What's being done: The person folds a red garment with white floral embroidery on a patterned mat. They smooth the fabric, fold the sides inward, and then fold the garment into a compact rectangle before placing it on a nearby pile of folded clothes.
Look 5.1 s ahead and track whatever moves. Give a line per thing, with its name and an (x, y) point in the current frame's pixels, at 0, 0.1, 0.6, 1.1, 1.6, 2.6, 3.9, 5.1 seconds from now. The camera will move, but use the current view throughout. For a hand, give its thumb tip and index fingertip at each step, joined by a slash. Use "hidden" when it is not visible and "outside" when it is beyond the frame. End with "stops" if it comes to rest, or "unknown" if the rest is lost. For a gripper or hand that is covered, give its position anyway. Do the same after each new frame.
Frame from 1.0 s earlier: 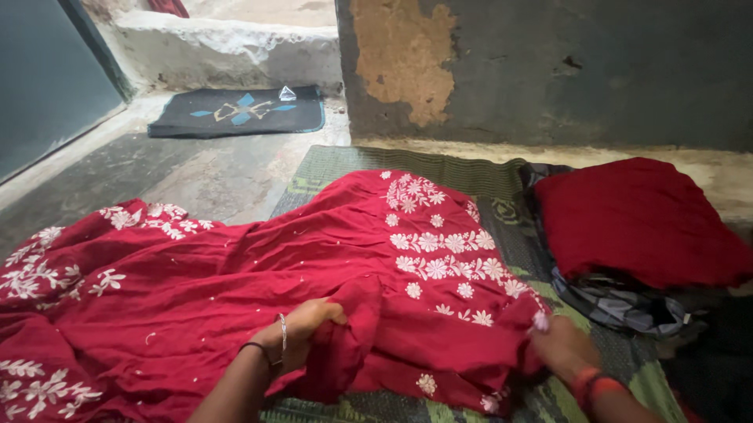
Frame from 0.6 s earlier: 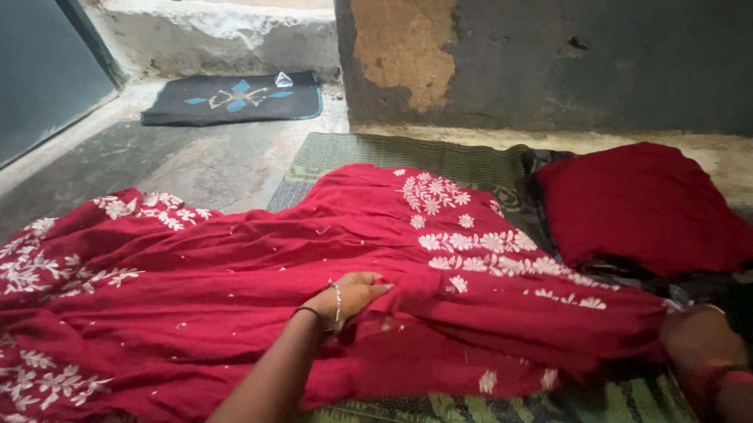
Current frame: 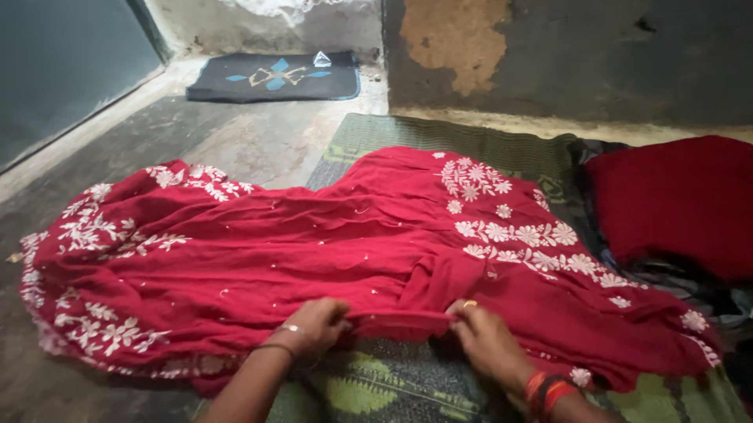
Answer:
red garment with white floral embroidery: (341, 264) (344, 267) (344, 272) (339, 268) (337, 275) (336, 280) (340, 281) (329, 270)
left hand: (350, 322)/(346, 316) (354, 309)/(343, 306) (356, 363)/(307, 358) (419, 278)/(415, 269) (367, 286)/(344, 293) (301, 287)/(307, 305) (286, 297)/(280, 323) (423, 309)/(405, 258)
right hand: (449, 326)/(448, 317) (450, 314)/(450, 310) (479, 399)/(483, 379) (560, 319)/(566, 312) (573, 308)/(578, 287) (669, 281)/(666, 290) (594, 272)/(592, 273) (488, 292)/(499, 253)

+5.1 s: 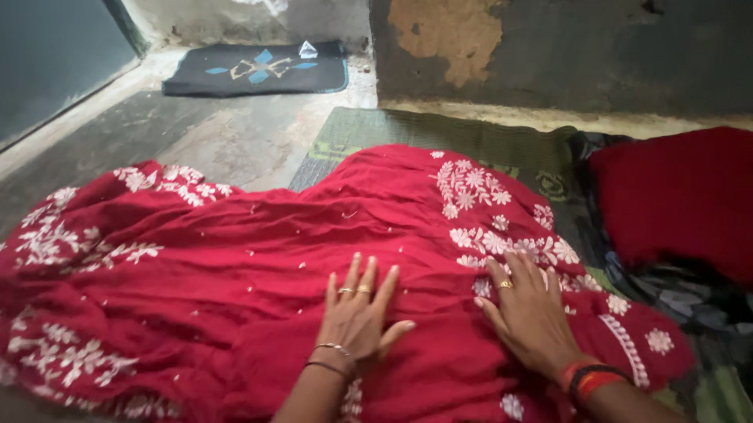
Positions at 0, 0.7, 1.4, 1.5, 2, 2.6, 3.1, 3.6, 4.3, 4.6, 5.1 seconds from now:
red garment with white floral embroidery: (320, 286) (320, 286) (311, 265) (312, 259) (306, 272) (312, 266) (319, 272) (326, 278) (313, 258) (304, 270) (311, 261)
left hand: (410, 321)/(391, 265) (430, 223)/(401, 187) (428, 232)/(398, 191) (427, 232)/(398, 192) (399, 223)/(385, 225) (397, 229)/(383, 227) (424, 193)/(427, 188) (419, 178)/(416, 176) (406, 132)/(420, 144) (383, 278)/(367, 281) (395, 187)/(403, 181)
right hand: (481, 302)/(494, 258) (452, 210)/(463, 213) (443, 172)/(455, 163) (439, 156)/(442, 141) (420, 233)/(435, 231) (469, 181)/(474, 156) (461, 292)/(459, 279) (497, 264)/(493, 237) (459, 188)/(453, 157) (408, 226)/(421, 238) (440, 127)/(448, 126)

